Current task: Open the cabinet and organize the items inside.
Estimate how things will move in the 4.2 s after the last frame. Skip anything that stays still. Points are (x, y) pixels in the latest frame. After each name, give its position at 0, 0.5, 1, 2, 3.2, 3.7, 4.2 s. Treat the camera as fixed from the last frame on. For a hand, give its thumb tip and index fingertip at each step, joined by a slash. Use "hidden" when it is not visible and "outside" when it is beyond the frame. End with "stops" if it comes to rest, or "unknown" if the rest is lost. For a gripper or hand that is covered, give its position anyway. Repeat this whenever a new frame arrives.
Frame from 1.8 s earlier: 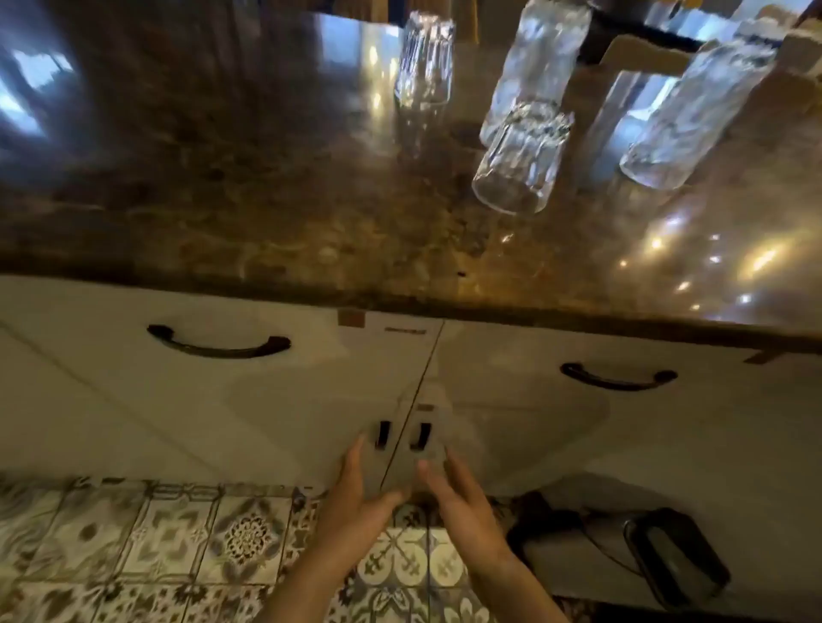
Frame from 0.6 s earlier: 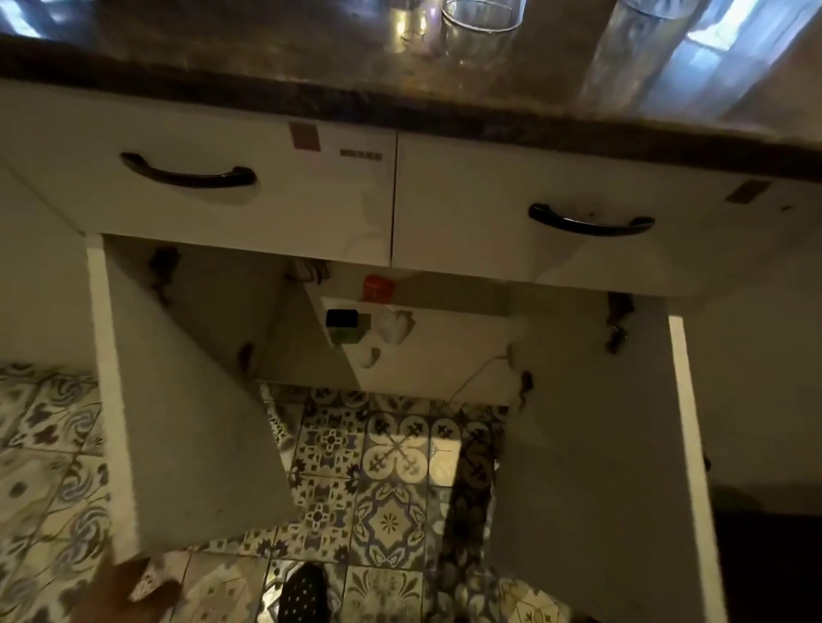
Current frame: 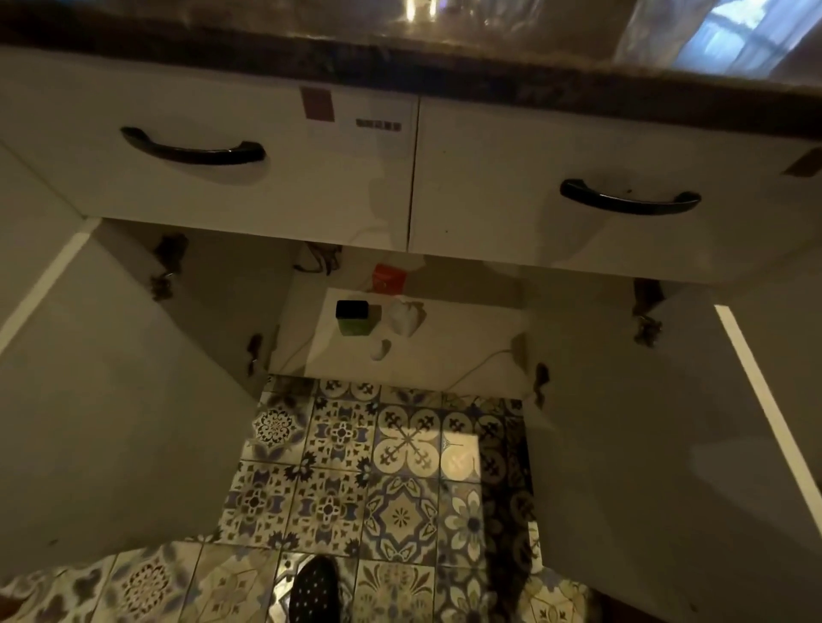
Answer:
green tin with black lid: (353, 317) (353, 317) (353, 317) (364, 317) (305, 286) (296, 280) (299, 282)
white pump bottle: (405, 317) (405, 317) (405, 317) (395, 314) (318, 312) (299, 313) (281, 307)

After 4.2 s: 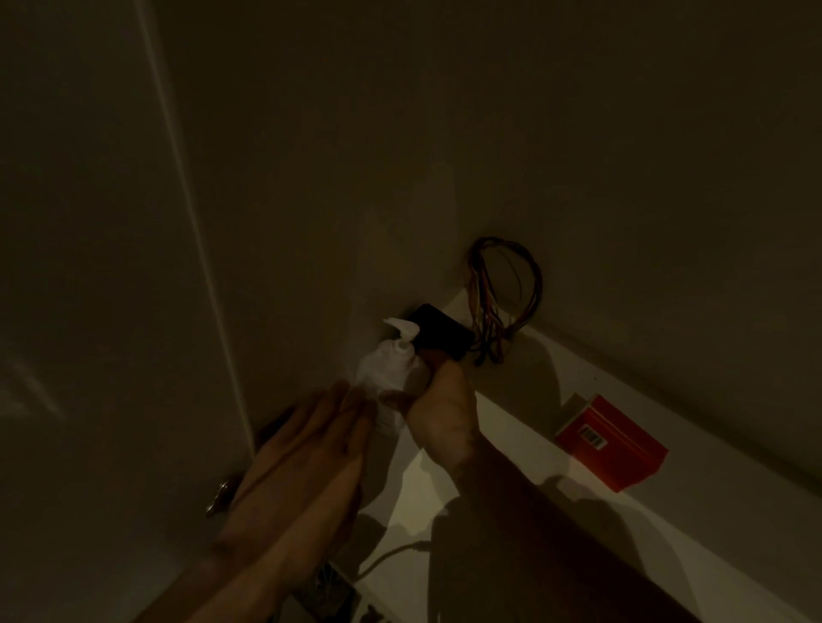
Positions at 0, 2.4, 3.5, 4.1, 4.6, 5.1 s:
small white bottle: outside outside (453, 561) (340, 455) (324, 453) (332, 451)
left hand: (335, 544)/(345, 442) outside/(481, 509) (483, 592)/(462, 539) (372, 479)/(327, 440) (347, 504)/(305, 454) outside/(559, 514)
right hand: (380, 394)/(407, 356) (450, 438)/(473, 434) (618, 611)/(645, 544) (608, 598)/(635, 536) (603, 600)/(626, 547) outside/(698, 573)

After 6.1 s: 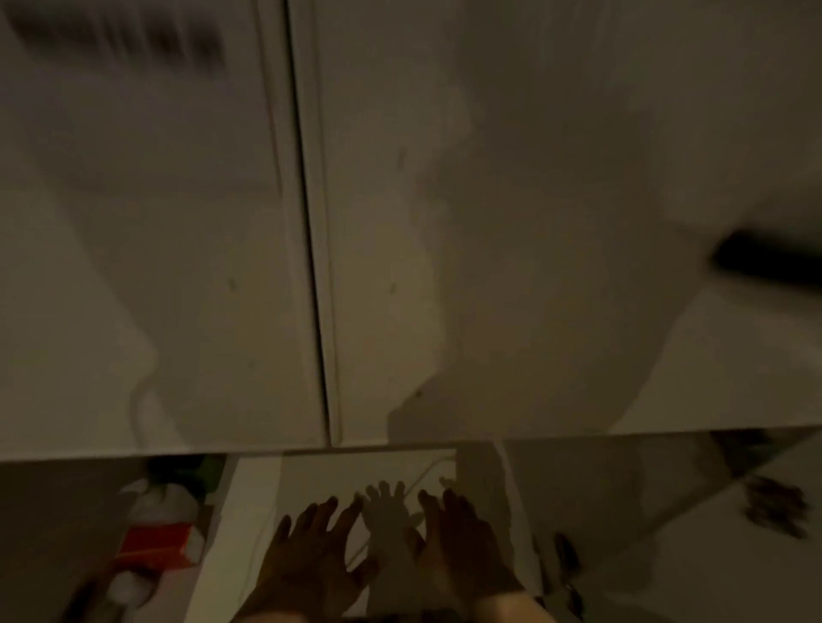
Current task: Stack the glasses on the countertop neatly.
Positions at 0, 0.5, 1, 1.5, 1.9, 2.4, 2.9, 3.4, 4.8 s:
right hand: (408, 528)/(424, 490) outside unknown

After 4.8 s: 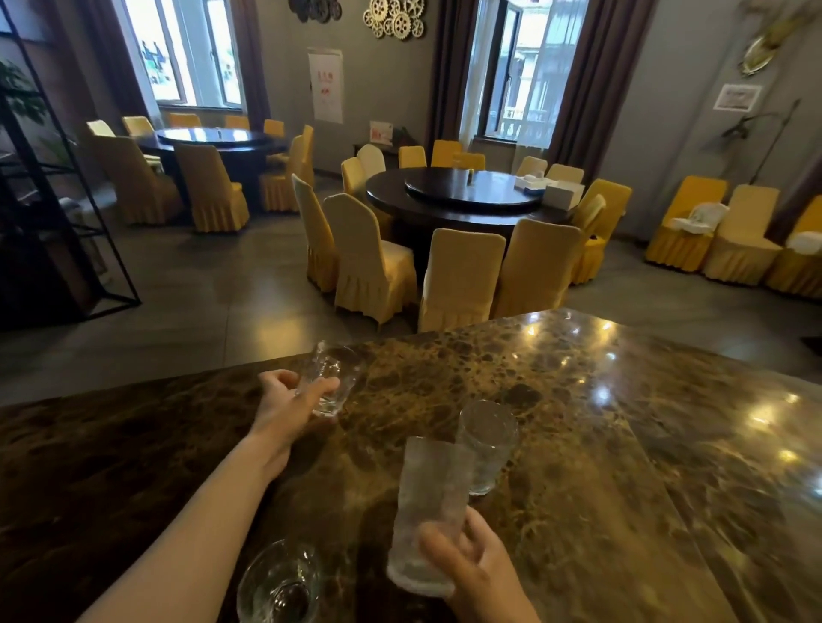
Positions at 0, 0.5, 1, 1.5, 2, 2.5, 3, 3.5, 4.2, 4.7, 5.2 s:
short clear glass: (279, 587) (279, 587) (279, 587) (279, 587) (279, 609) (295, 619) (295, 620) (296, 621) (296, 621) (296, 621) hidden
short clear glass: (330, 379) (395, 419) (395, 434) (389, 441) (358, 441) (268, 495) (280, 491) stops
tall textured glass: (485, 444) (485, 444) (485, 444) (485, 444) (485, 444) (485, 444) (485, 444) (463, 449) (363, 460) (375, 455) (381, 443)
tall textured glass: (430, 515) (437, 526) (444, 537) (439, 547) (439, 547) (439, 547) (439, 547) (451, 540) (456, 559) (445, 550) (419, 587)
left hand: (337, 381)/(300, 371) (418, 445)/(386, 402) (417, 462)/(383, 420) (355, 579)/(327, 461) outside/(307, 521) outside/(316, 538) (444, 571)/(408, 454) (486, 572)/(456, 470) (482, 586)/(449, 487) (473, 576)/(437, 474) (419, 604)/(368, 497)

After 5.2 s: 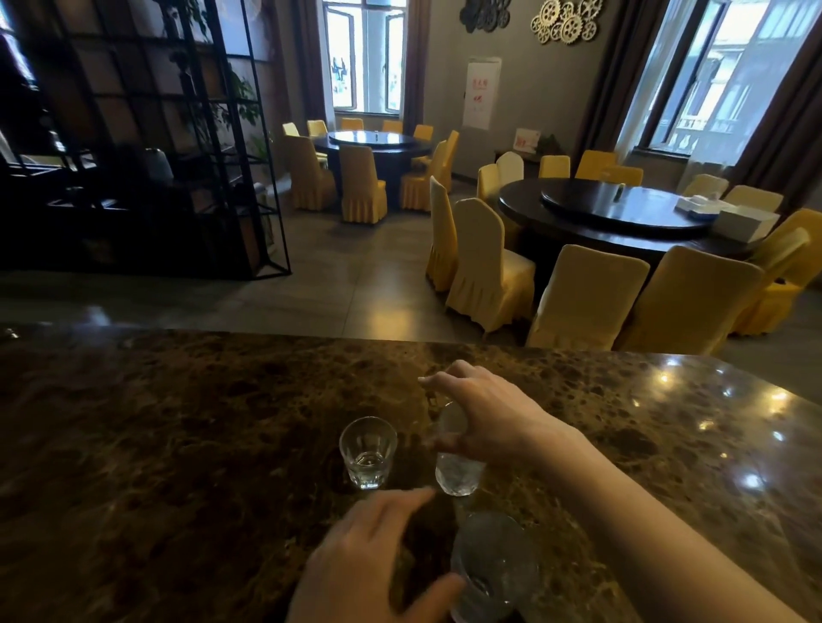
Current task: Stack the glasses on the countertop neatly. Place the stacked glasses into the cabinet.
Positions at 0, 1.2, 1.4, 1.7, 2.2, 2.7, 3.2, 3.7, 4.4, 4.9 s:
short clear glass: hidden (380, 561) (379, 561) (335, 576) (251, 556) outside outside outside outside outside
short clear glass: (369, 452) (356, 460) (354, 460) (353, 455) (364, 541) outside outside outside outside outside
left hand: (474, 596)/(446, 479) (368, 592)/(401, 515) (369, 588)/(399, 514) (343, 605)/(362, 527) outside/(283, 500) outside outside outside outside outside
right hand: (425, 444)/(417, 370) (371, 467)/(334, 426) (368, 467)/(334, 426) (367, 471)/(333, 416) (365, 578)/(341, 478) outside outside outside outside outside

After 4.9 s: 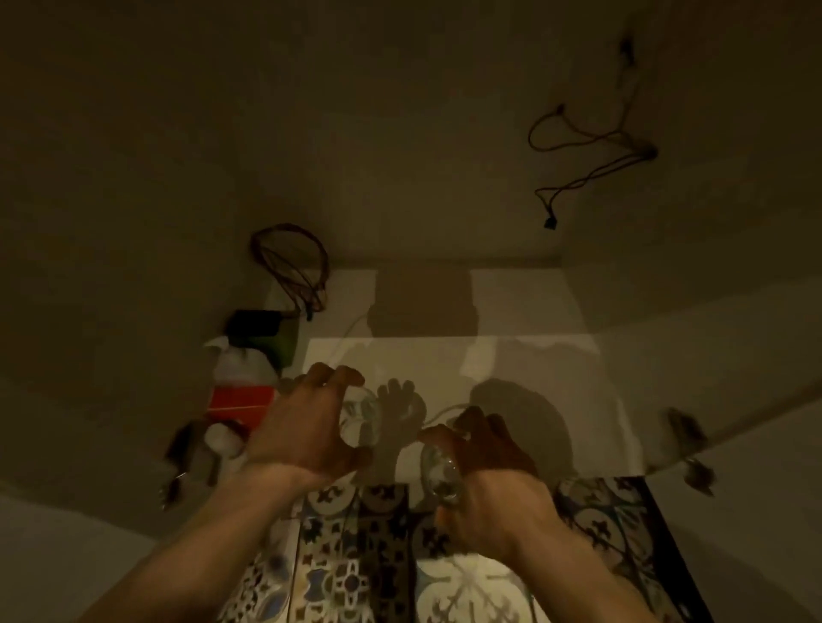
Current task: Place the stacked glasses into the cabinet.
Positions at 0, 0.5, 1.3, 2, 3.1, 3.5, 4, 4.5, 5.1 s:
short clear glass: (358, 417) (385, 376) (397, 359) (398, 359) (398, 359) hidden hidden hidden hidden
short clear glass: (442, 473) (412, 453) (396, 434) (385, 413) hidden hidden hidden hidden hidden
left hand: (378, 455)/(366, 378) (391, 403)/(382, 356) (407, 378)/(389, 321) (354, 386)/(340, 352) unknown
right hand: (441, 503)/(422, 430) (403, 471)/(395, 420) (387, 455)/(382, 402) (364, 434)/(386, 377) unknown

